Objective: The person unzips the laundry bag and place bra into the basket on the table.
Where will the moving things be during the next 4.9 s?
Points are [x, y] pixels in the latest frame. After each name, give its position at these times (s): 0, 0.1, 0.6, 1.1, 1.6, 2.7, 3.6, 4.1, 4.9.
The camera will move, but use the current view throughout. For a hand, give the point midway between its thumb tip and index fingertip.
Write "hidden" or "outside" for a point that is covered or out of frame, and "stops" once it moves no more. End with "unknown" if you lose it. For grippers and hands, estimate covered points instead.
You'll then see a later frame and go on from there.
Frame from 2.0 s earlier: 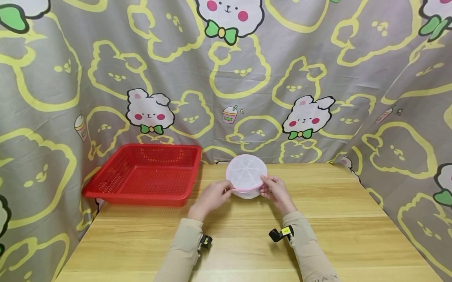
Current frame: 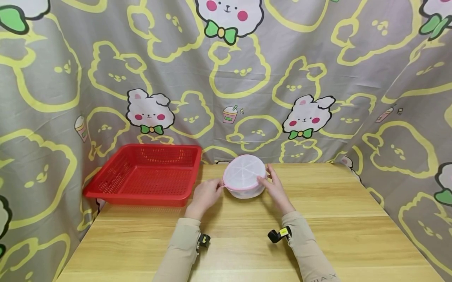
right hand: [265, 171] [265, 171] [261, 175] [261, 180] [262, 181] [267, 180] [260, 182] [259, 183] [262, 181]

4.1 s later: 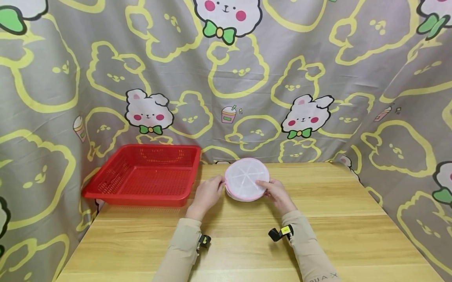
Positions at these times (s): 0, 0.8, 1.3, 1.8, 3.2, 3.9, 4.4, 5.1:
left hand: [225, 184] [224, 184] [225, 186] [227, 187] [235, 192] [229, 190] [225, 188] [221, 186]
right hand: [258, 183] [261, 180] [261, 178] [262, 177] [263, 176] [268, 176] [267, 175] [264, 177]

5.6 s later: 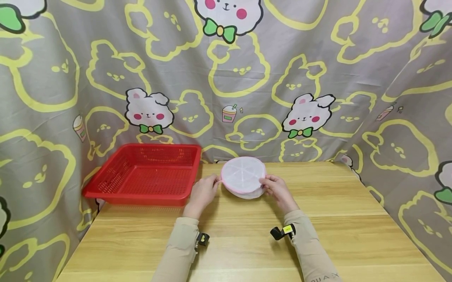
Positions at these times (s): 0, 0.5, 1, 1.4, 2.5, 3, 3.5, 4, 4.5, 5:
left hand: [219, 184] [220, 183] [221, 183] [221, 183] [223, 184] [227, 186] [232, 188] [235, 191] [234, 190] [230, 189]

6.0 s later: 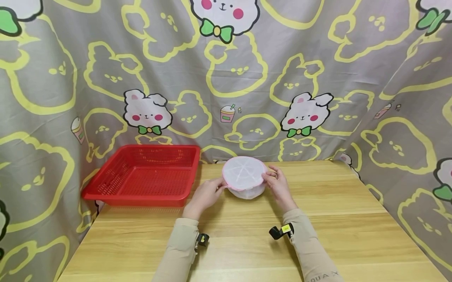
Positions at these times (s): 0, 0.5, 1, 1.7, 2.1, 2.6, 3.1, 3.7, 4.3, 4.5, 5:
left hand: [226, 188] [222, 187] [222, 186] [222, 184] [224, 185] [228, 187] [230, 189] [235, 192] [237, 193] [237, 193] [234, 191]
right hand: [267, 171] [265, 175] [263, 179] [264, 178] [265, 177] stops

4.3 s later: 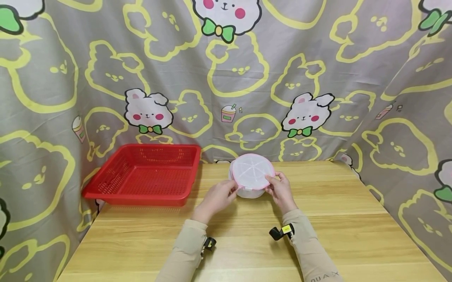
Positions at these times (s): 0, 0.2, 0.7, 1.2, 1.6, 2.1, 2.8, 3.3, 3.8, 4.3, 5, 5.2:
left hand: [238, 193] [238, 193] [234, 191] [232, 187] [233, 184] [236, 181] [235, 180] [231, 179] stops
right hand: [269, 176] [269, 176] [268, 177] [269, 176] [272, 175] [275, 170] [272, 174] [268, 181] [263, 185] [269, 182] [268, 171] [269, 172]

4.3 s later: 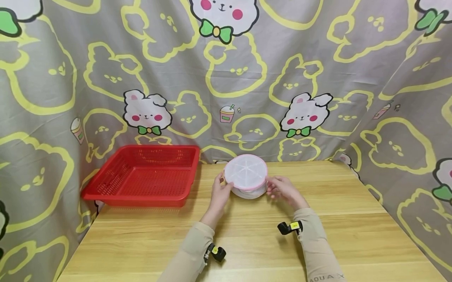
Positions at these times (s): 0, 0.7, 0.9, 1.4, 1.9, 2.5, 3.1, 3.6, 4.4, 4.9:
right hand: [268, 182] [267, 172] [268, 172] [266, 176] [261, 184] [257, 184] [254, 185] [261, 185] [266, 171] [263, 177]

